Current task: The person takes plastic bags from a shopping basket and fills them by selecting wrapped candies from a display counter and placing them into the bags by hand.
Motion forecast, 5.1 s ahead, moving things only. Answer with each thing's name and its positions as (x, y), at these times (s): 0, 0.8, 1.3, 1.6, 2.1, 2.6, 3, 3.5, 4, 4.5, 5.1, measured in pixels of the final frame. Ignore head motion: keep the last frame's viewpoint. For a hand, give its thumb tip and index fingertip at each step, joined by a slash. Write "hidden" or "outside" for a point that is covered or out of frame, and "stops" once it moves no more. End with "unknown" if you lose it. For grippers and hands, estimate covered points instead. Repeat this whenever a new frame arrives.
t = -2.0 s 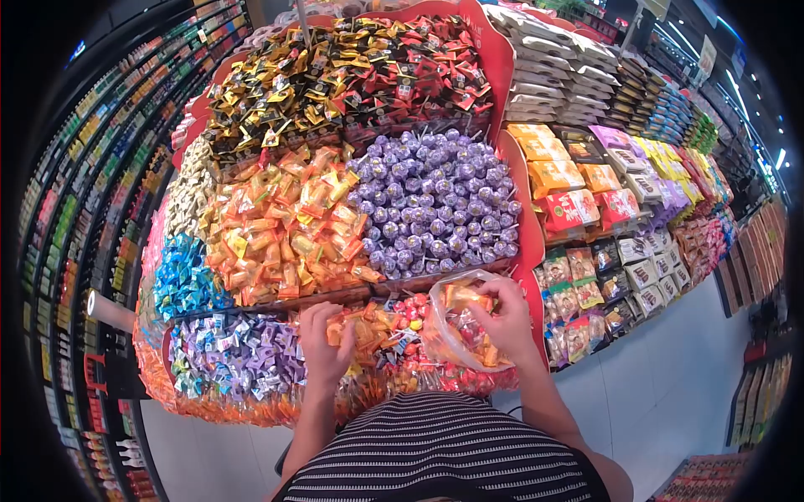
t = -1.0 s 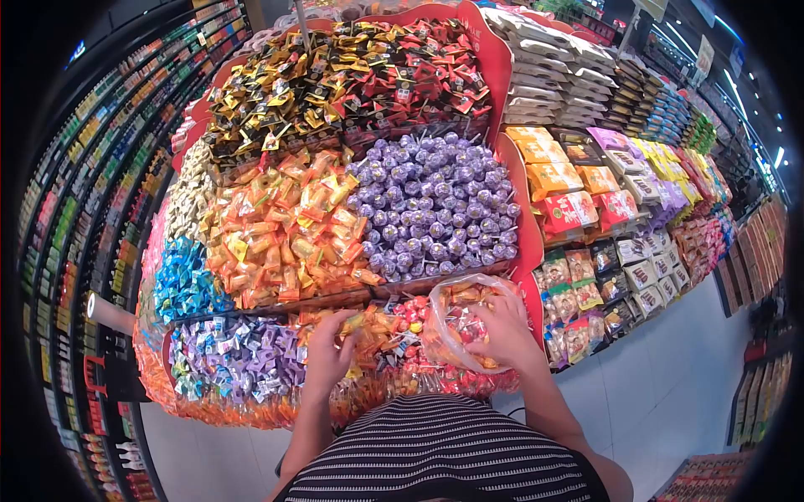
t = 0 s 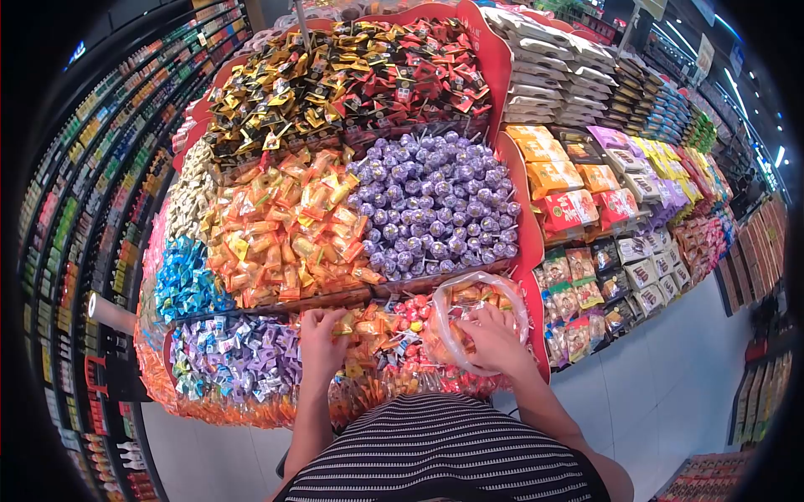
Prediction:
orange wrapped candy: hidden hidden hidden hidden hidden hidden (459, 330) (482, 304) (430, 344) (405, 360) (350, 324)
left hand: (342, 336)/(341, 313) (353, 336)/(344, 317) (363, 333)/(362, 322) (376, 341)/(378, 330) (379, 343)/(379, 333) (380, 342)/(381, 334) (380, 343)/(380, 336) (387, 347)/(387, 338) (404, 353)/(430, 353) (413, 369)/(417, 342) (360, 331)/(351, 319)
right hand: (460, 354)/(460, 325) (467, 335)/(463, 319) (466, 335)/(460, 318) (467, 329)/(466, 314) (458, 342)/(456, 317) (448, 347)/(451, 321) (450, 345)/(453, 317) (475, 308)/(479, 290) (423, 350)/(425, 332) (405, 378)/(398, 346) (469, 340)/(468, 303)

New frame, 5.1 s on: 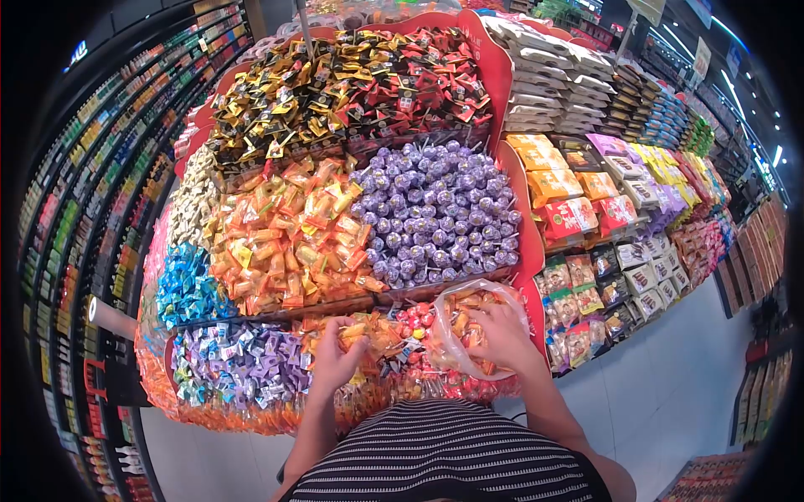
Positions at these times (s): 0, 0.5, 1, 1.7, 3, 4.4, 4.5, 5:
orange wrapped candy: hidden hidden (480, 318) (426, 349) (354, 334) hidden hidden hidden
orange wrapped candy: hidden hidden hidden hidden hidden (486, 318) (474, 327) (424, 343)
left hand: (364, 339)/(354, 326) (356, 332)/(349, 317) (357, 333)/(346, 315) (409, 360)/(419, 347) (363, 345)/(347, 323) (389, 350)/(390, 335) (409, 361)/(415, 344) (413, 353)/(432, 361)
right hand: (471, 347)/(470, 311) (472, 343)/(464, 311) (474, 329)/(475, 301) (419, 366)/(419, 332) (457, 350)/(455, 321) (478, 319)/(474, 310) (465, 323)/(463, 314) (431, 349)/(432, 335)

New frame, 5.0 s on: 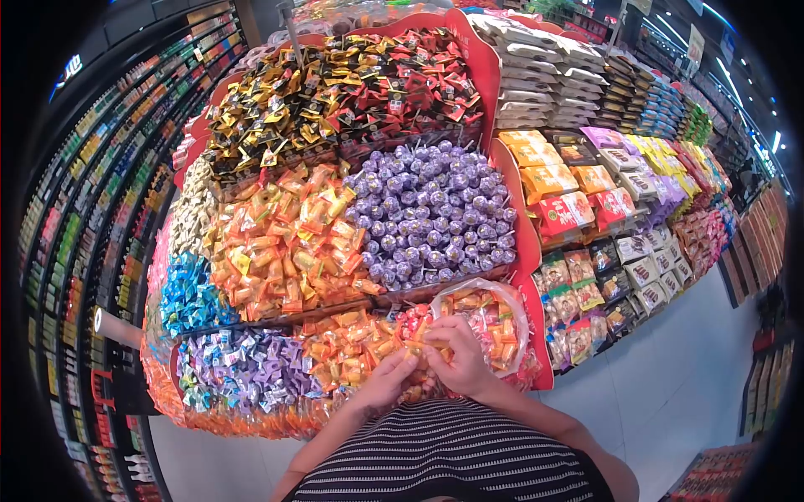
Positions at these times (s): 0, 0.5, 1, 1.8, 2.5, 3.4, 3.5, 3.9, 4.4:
orange wrapped candy: (421, 344) (400, 350) (355, 326) (320, 328) (353, 321) hidden hidden hidden hidden
left hand: (411, 354)/(430, 362) (394, 341)/(411, 341) (366, 334)/(367, 330) (330, 332)/(323, 320) (349, 329)/(344, 307) (513, 410)/(519, 412) (591, 486)/(583, 473) outside outside
right hand: (428, 349)/(427, 336) (406, 383)/(405, 361) outside outside outside (553, 383)/(542, 388) (553, 382)/(543, 387) (514, 393)/(520, 381) (459, 350)/(448, 318)

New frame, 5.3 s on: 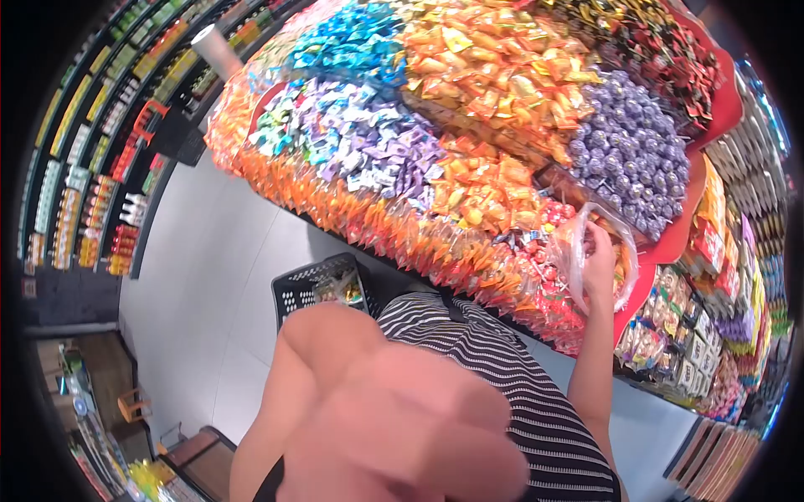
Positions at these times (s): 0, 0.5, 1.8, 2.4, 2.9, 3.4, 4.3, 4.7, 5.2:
left hand: outside (407, 488)/outside unknown

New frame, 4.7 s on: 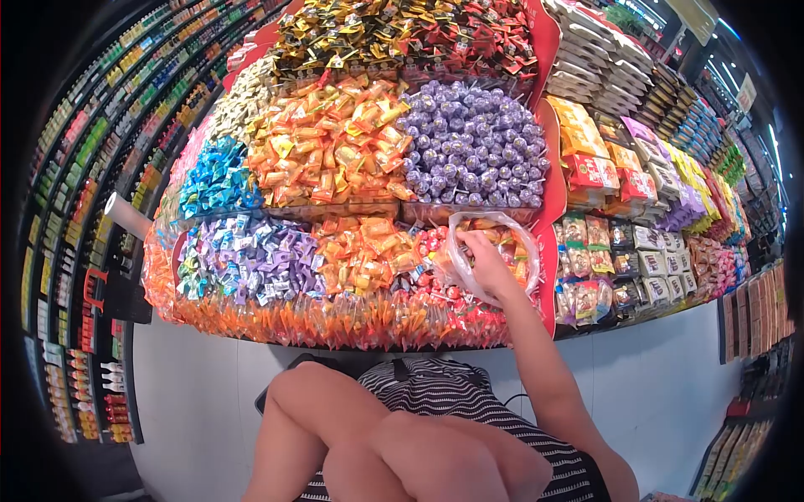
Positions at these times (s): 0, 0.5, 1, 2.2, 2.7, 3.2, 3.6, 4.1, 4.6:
orange wrapped candy: hidden hidden hidden hidden hidden hidden hidden (462, 240) (394, 326)
left hand: outside outside (500, 313)/(482, 303) (289, 456)/outside (479, 463)/(466, 459) (362, 368)/(332, 369) (380, 354)/(351, 347) (396, 361)/(368, 352) (384, 290)/(423, 302)
right hand: (451, 265)/(456, 237) (454, 263)/(456, 237) (458, 264)/(457, 236) (452, 265)/(458, 237) (458, 258)/(461, 242) (475, 257)/(480, 242) (445, 253)/(452, 229) (451, 246)/(462, 237) (402, 340)/(403, 322)

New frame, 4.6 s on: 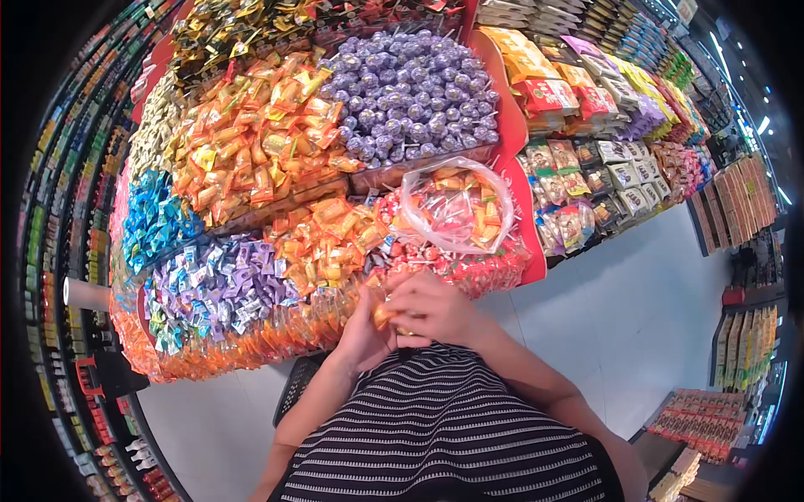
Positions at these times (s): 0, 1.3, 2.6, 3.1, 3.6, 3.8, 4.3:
orange wrapped candy: (383, 314) (374, 263) (302, 243) hidden hidden hidden hidden
left hand: (360, 278)/(404, 276) (389, 264)/(388, 248) (310, 248)/(295, 225) (410, 253)/(419, 232) (470, 238)/(470, 220) (496, 235)/(496, 206) (499, 227)/(503, 208)
right hand: (396, 326)/(392, 306) (444, 211)/(451, 196) (460, 306)/(454, 291) (493, 269)/(490, 251) (511, 259)/(509, 231) stops

